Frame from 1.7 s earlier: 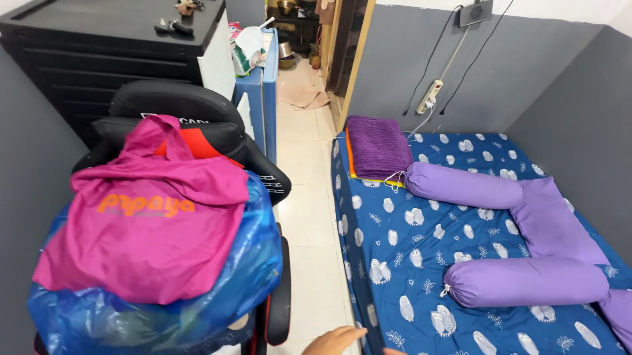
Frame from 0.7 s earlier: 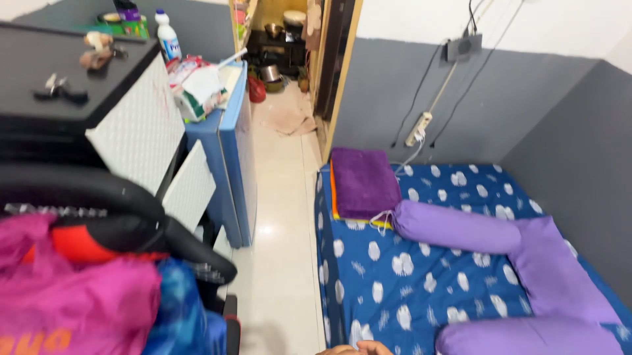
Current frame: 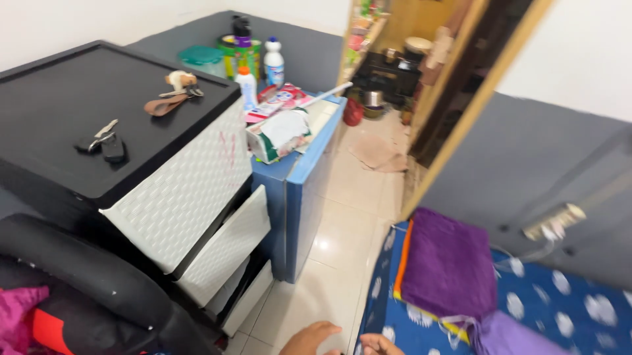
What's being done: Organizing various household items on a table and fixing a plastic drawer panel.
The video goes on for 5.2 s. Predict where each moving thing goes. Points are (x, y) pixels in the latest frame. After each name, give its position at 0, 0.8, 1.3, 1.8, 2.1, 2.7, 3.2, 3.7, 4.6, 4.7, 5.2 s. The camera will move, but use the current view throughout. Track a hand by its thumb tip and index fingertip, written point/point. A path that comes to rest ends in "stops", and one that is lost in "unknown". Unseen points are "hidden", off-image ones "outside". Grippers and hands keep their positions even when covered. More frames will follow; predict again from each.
open green floral tissue pack: (279, 135) (279, 135) (306, 120) (316, 115) (326, 129) (313, 118) (308, 103) (302, 105) (300, 109) (301, 104) (297, 116)
gray folded cloth: hidden hidden hidden hidden hidden hidden hidden (311, 129) (315, 119) (312, 104) (295, 90)
left hand: (332, 347)/(338, 331) (318, 203)/(316, 196) (298, 163)/(276, 156) (306, 151)/(286, 151) (319, 149)/(306, 148) (332, 151)/(326, 149) (326, 142)/(320, 141) (308, 137)/(287, 133) (326, 146)/(310, 131) (329, 138)/(315, 127) (321, 146)/(313, 138)
right hand: (366, 344)/(364, 337) (354, 217)/(348, 213) (344, 150)/(341, 140) (329, 129)/(317, 121) (335, 140)/(329, 141) (322, 117)/(315, 116) (321, 106)/(312, 112) (329, 142)/(320, 143) (323, 124)/(315, 122) (316, 110)/(309, 108) (312, 126)/(305, 125)

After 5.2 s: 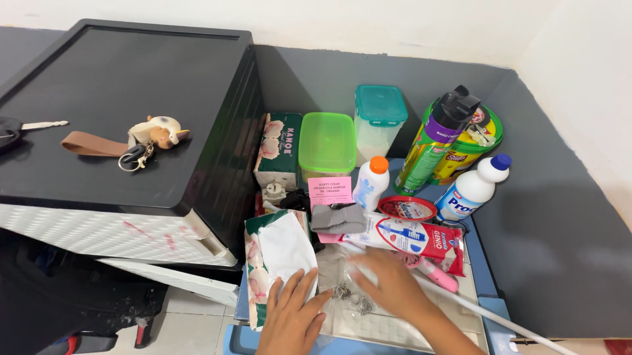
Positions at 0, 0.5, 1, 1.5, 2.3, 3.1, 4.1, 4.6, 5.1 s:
open green floral tissue pack: (279, 261) (282, 261) (278, 265) (280, 264) (277, 258) (280, 264) (268, 271) (248, 286) (248, 286)
white woven plastic drawer panel: (405, 311) (405, 311) (405, 311) (404, 303) (412, 307) outside (459, 311) outside outside
clear plastic bag of small metal parts: (351, 298) (345, 319) (380, 251) (367, 226) (367, 226) hidden hidden hidden hidden
left hand: (321, 318)/(328, 294) (322, 316)/(330, 295) (316, 323)/(323, 301) (315, 320)/(323, 300) (312, 312)/(318, 290) (321, 312)/(317, 289) (292, 280)/(292, 273) (266, 349)/(288, 328) outside
right hand: (355, 277)/(352, 261) (345, 346)/(340, 307) (393, 257)/(392, 248) (357, 320)/(354, 300) outside/(399, 354) outside (599, 341)/(597, 322) outside outside

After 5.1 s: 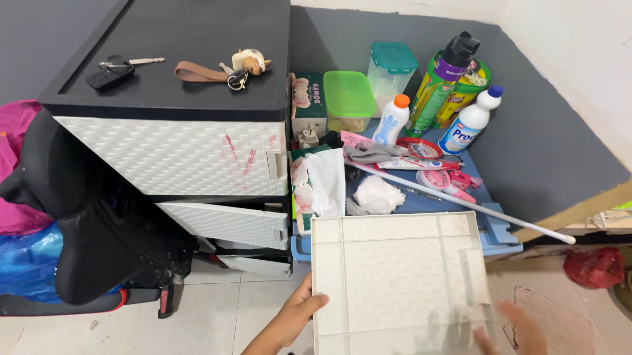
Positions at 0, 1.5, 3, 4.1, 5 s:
white woven plastic drawer panel: (400, 286) outside (220, 317) (231, 310) (239, 305)
white woven plastic cabinet door: (229, 225) (229, 225) (248, 228) (235, 225) (235, 225)
left hand: (327, 296)/(327, 271) outside (188, 332)/(194, 322) (207, 315)/(209, 316) (227, 314)/(229, 307)
right hand: (488, 327)/(517, 306) (309, 306)/(296, 283) (308, 229)/(302, 238) (280, 311)/(283, 292) (301, 276)/(301, 282)

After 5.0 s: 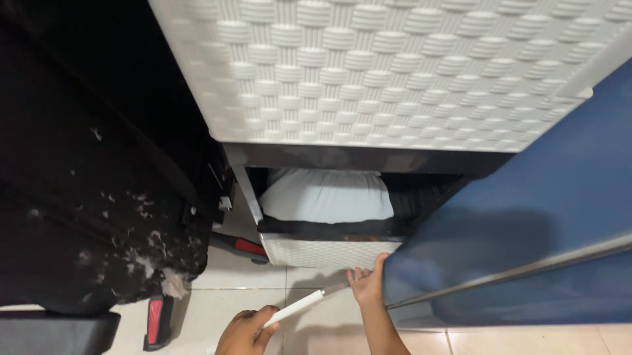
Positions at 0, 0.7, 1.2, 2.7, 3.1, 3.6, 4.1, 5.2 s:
white woven plastic drawer panel: (296, 308) (289, 294) (298, 289) (376, 223) (370, 216) (373, 217) (377, 221) (372, 246)
white woven plastic cabinet door: (331, 252) (302, 269) stops
left hand: (277, 326)/(277, 310) (246, 327)/(246, 316) (240, 314)/(239, 301) (278, 195)/(266, 166) (275, 195)/(262, 168) (271, 161)/(258, 146) (286, 156)/(277, 155) (292, 166)/(272, 168)
right hand: (387, 258)/(376, 266) (384, 261)/(374, 266) (375, 263)/(364, 261) (439, 264)/(465, 257) (430, 253)/(454, 244) (428, 242)/(459, 230) (430, 262)/(471, 247) (442, 263)/(430, 250)

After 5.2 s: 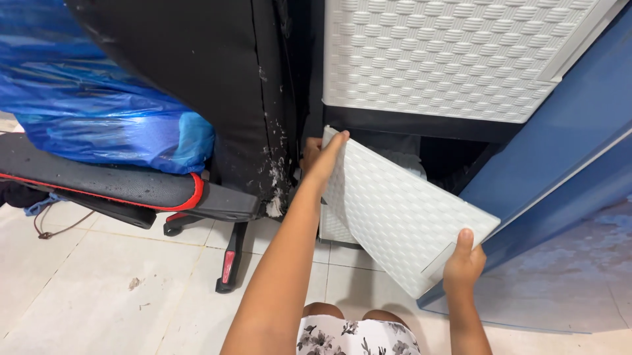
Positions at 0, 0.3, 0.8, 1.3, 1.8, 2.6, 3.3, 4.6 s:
white woven plastic drawer panel: (405, 212) (401, 217) (385, 214) (383, 201) (378, 198) (380, 184) (371, 178) (395, 158)
left hand: (346, 134)/(327, 143) (348, 137)/(331, 147) (353, 137)/(333, 146) (347, 136)/(331, 144) (329, 135)/(330, 148) (322, 133)/(323, 151) (321, 137)/(326, 153) (347, 157)/(306, 142)
right hand: (468, 232)/(458, 229) (464, 238)/(452, 235) (461, 233)/(447, 228) (441, 220)/(460, 205) (339, 138)/(354, 146) (332, 130)/(348, 139) (333, 139)/(354, 141) (432, 203)/(437, 212)

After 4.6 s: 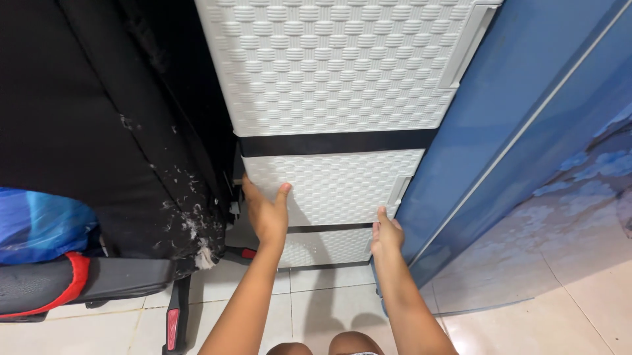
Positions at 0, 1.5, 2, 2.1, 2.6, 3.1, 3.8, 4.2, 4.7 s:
white woven plastic drawer panel: (334, 187) (313, 96) stops

